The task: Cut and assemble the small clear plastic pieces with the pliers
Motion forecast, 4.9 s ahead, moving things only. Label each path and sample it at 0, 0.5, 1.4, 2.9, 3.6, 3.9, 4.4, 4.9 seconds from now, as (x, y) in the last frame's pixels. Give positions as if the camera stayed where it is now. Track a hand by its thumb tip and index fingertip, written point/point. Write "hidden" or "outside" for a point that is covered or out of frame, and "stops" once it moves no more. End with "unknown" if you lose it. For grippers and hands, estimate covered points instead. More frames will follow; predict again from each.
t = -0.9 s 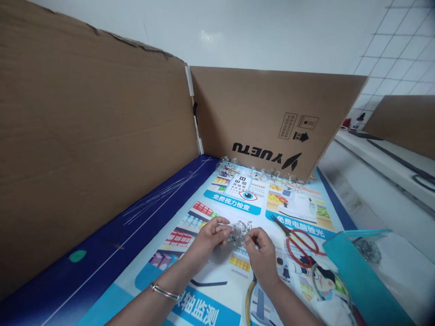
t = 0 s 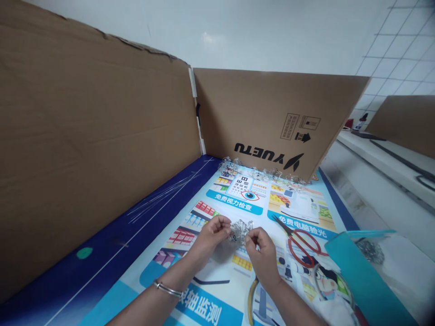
left hand: (232, 229)/(231, 224) (232, 233)/(235, 223) (229, 235)/(234, 234) (231, 235)/(231, 227) (226, 238)/(235, 231) (224, 238)/(237, 233) stops

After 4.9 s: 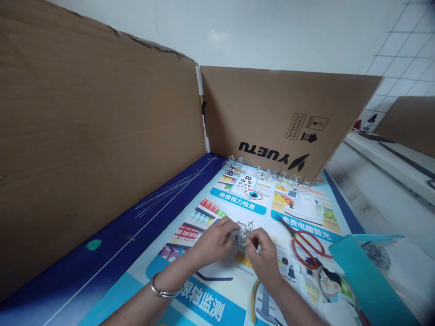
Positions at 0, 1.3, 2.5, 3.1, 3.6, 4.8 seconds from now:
small silver wire figure: (243, 235) (243, 235) (241, 233) (238, 233) (238, 230) (235, 244)
left hand: (228, 238)/(243, 230) (227, 236)/(241, 229) (235, 233)/(233, 230) (232, 237)/(233, 225) (230, 229)/(231, 220) (230, 228)/(233, 227)
right hand: (250, 242)/(250, 244) (251, 241)/(251, 244) (250, 242)/(251, 245) (248, 242)/(249, 245) (250, 236)/(249, 239) (247, 230)/(246, 237)

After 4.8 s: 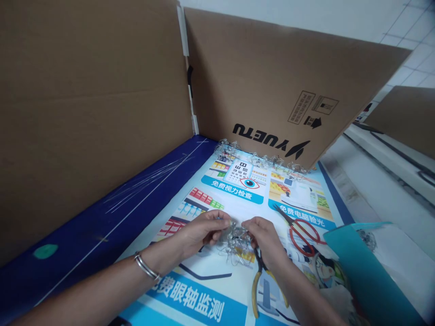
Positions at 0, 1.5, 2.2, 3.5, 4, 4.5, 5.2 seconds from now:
left hand: (229, 223)/(231, 221) (223, 238)/(225, 243) (223, 239)/(226, 243) (224, 236)/(224, 241) (227, 241)/(227, 245) (226, 233)/(225, 240) (220, 231)/(229, 233)
right hand: (247, 223)/(246, 230) (250, 224)/(248, 227) (250, 238)/(244, 236) (242, 241)/(240, 243) (243, 239)/(242, 243) (251, 247)/(245, 246) (250, 244)/(247, 243)

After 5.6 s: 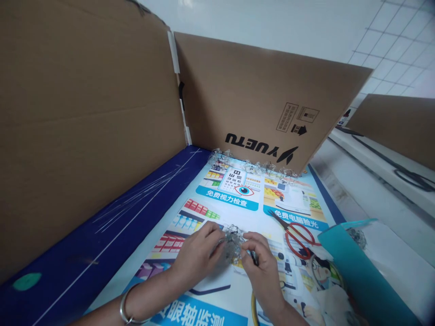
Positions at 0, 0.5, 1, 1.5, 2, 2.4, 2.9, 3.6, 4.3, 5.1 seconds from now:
left hand: (221, 243)/(226, 240) (229, 242)/(234, 243) (230, 245)/(236, 246) (231, 247)/(235, 250) (228, 245)/(230, 249) (228, 245)/(227, 248) (229, 246)/(227, 249) (226, 246)/(229, 250) (225, 247)/(230, 251) (226, 252)/(234, 251)
right hand: (246, 252)/(243, 251) (242, 250)/(234, 246) (244, 251)/(236, 249) (243, 252)/(240, 245) (241, 254)/(238, 243) (275, 253)/(274, 259) (291, 288)/(288, 292) (273, 267)/(270, 271) (242, 248)/(233, 241) (244, 247)/(234, 238)

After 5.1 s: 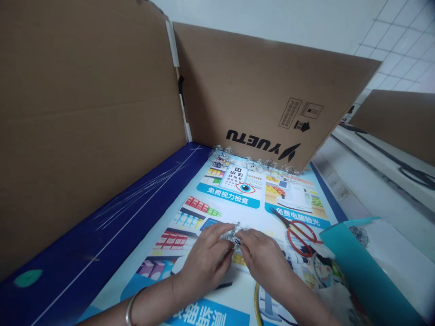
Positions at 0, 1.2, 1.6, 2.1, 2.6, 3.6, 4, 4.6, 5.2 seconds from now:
small silver wire figure: (235, 238) (236, 238) (236, 239) (234, 238) (235, 238) (234, 238) (231, 243) stops
left hand: (228, 250)/(236, 249) (225, 243)/(235, 246) (225, 242)/(235, 240) (224, 241)/(235, 239) (224, 240)/(232, 240) (222, 244)/(230, 243) (220, 245)/(227, 245) (222, 250)/(227, 254) (220, 254)/(225, 261)
right hand: (246, 245)/(236, 236) (243, 242)/(238, 245) (241, 241)/(238, 246) (240, 242)/(237, 247) (240, 243)/(237, 247) (239, 244)/(233, 244) (240, 248)/(230, 244) (242, 249)/(233, 248) (242, 251)/(235, 255)

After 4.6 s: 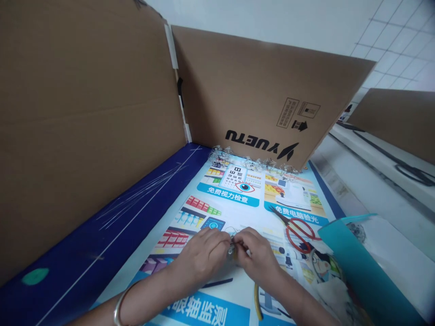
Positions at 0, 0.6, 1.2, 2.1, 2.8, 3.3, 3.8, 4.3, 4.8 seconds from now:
small silver wire figure: (232, 244) (233, 242) (233, 243) (236, 242) (237, 245) (233, 250) (237, 252) (246, 230) (234, 219)
left hand: (222, 247)/(227, 250) (221, 251)/(226, 257) (222, 253)/(225, 258) (230, 263)/(231, 259) (235, 257)/(234, 260) (234, 243)/(241, 243) (242, 251)/(247, 253) (234, 254)/(243, 238) unknown
right hand: (241, 245)/(233, 245) (242, 247)/(235, 251) (244, 249)/(237, 247) (248, 249)/(240, 245) (246, 247)/(241, 241) (240, 246)/(247, 239) (243, 253)/(240, 257) (244, 257)/(237, 262) (249, 240)/(246, 244)

